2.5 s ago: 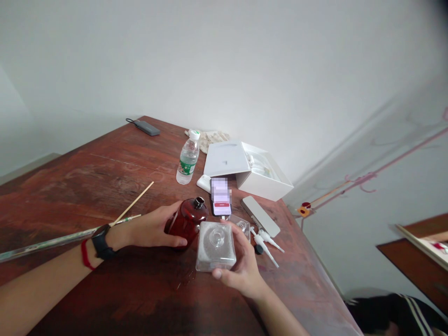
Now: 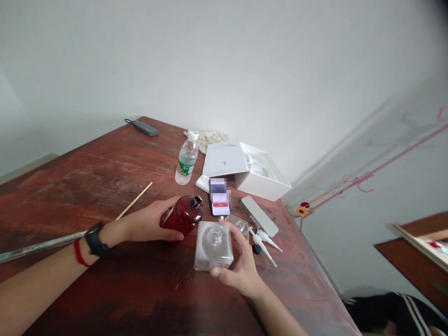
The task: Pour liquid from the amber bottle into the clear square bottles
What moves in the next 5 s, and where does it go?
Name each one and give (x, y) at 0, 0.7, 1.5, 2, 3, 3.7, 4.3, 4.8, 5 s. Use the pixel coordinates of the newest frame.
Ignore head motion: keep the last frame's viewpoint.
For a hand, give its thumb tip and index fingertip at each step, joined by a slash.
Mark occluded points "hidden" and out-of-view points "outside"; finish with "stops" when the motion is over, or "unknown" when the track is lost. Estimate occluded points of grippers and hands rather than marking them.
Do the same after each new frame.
amber bottle: (181, 216) (182, 230) (183, 225) stops
clear square bottle: (213, 246) (227, 232) (222, 235) stops
left hand: (184, 240)/(193, 205) (176, 265)/(194, 219) (181, 259)/(194, 211) (182, 253)/(194, 210) stops
right hand: (211, 278)/(219, 225) (225, 252)/(236, 215) (218, 260)/(229, 218) (217, 259)/(228, 218) (218, 259)/(228, 219) (218, 260)/(228, 218) (217, 259)/(229, 219) stops

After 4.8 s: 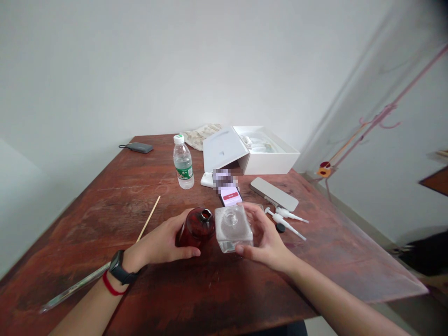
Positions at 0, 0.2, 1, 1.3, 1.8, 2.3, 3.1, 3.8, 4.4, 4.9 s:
left hand: (201, 254)/(206, 213) (201, 256)/(205, 212) (202, 257)/(205, 211) (201, 256)/(204, 211) (201, 257)/(205, 212) (201, 257)/(205, 211) (202, 257)/(205, 211) (200, 262)/(204, 213) (190, 266)/(202, 211) (197, 270)/(205, 219)
right hand: (234, 251)/(237, 209) (234, 251)/(237, 210) (235, 252)/(237, 210) (235, 252)/(237, 211) (235, 253)/(236, 210) (235, 252)/(236, 210) (234, 252)/(237, 210) (234, 252)/(237, 210) (236, 248)/(238, 208) (242, 256)/(239, 210)

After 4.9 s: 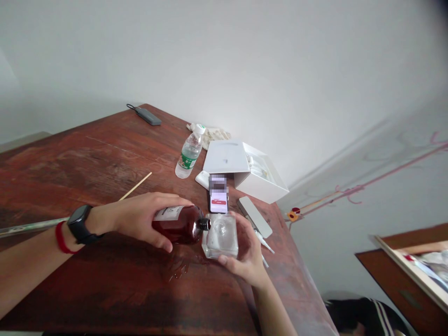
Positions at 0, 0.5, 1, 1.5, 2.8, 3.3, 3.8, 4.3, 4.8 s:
clear square bottle: (221, 237) (220, 240) (223, 240) (225, 240) (231, 241) stops
left hand: (173, 258)/(195, 212) (171, 257)/(197, 215) (171, 260)/(196, 215) (172, 259)/(196, 215) (179, 262)/(197, 218) stops
right hand: (219, 260)/(229, 217) (218, 262)/(227, 217) (221, 263)/(230, 217) (226, 263)/(232, 220) (232, 257)/(235, 222) stops

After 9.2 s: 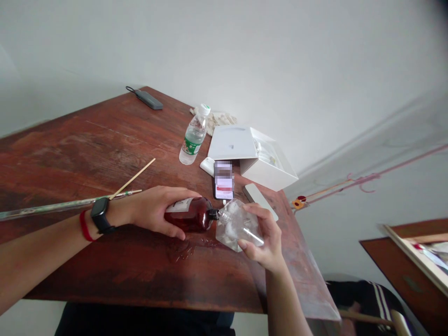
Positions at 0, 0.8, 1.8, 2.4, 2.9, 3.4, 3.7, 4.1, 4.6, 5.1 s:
clear square bottle: (239, 227) (235, 223) (235, 217) (239, 219) stops
left hand: (186, 244)/(204, 203) (185, 244)/(203, 203) (186, 239)/(200, 203) (183, 238)/(200, 196) (184, 238)/(198, 195) (184, 236)/(197, 194) (183, 237)/(196, 193) (183, 237)/(196, 194) (184, 237)/(198, 194) (184, 237)/(200, 195)
right hand: (238, 241)/(243, 213) (234, 237)/(242, 209) (234, 232)/(240, 202) (233, 237)/(241, 204) stops

